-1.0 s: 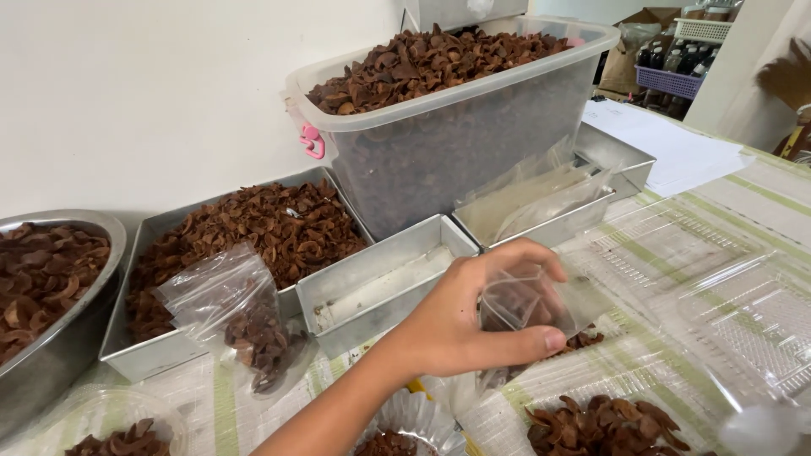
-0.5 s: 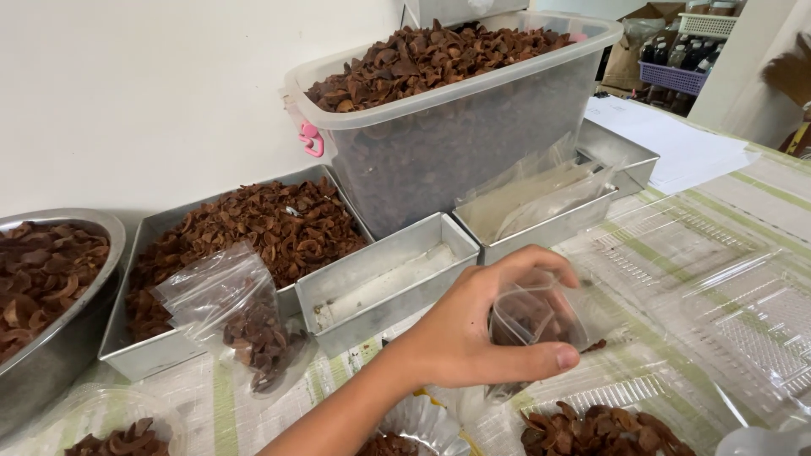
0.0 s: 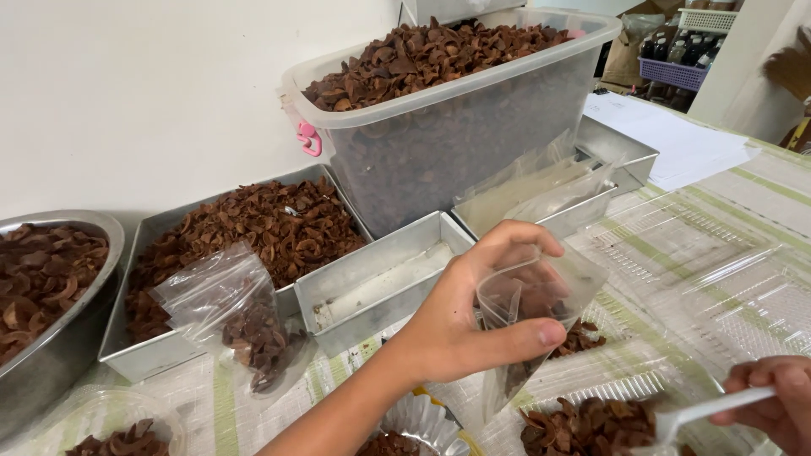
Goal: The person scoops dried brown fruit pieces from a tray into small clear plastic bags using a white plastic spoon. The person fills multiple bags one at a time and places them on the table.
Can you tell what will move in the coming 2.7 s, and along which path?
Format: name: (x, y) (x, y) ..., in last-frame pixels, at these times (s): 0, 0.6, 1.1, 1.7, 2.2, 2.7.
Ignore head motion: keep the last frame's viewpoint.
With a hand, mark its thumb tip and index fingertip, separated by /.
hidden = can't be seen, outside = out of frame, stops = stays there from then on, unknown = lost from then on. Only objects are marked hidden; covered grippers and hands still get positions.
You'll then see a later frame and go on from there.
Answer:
small clear plastic bag of dried fruit: (530, 310) (547, 329) (560, 343) (531, 371) (539, 326) (533, 306)
white plastic spoon: (697, 413) (701, 364) (668, 315) (600, 326) (621, 278) (608, 251)
left hand: (563, 327)/(560, 260) (577, 382)/(583, 287) (590, 397)/(580, 312) (585, 376)/(612, 317) (560, 332)/(595, 284) (546, 331)/(587, 269)
right hand: (791, 373)/(752, 382) (802, 329)/(764, 328) (787, 287)/(772, 295) (712, 301)/(643, 318) (611, 249)/(644, 275) (653, 156)/(665, 164)

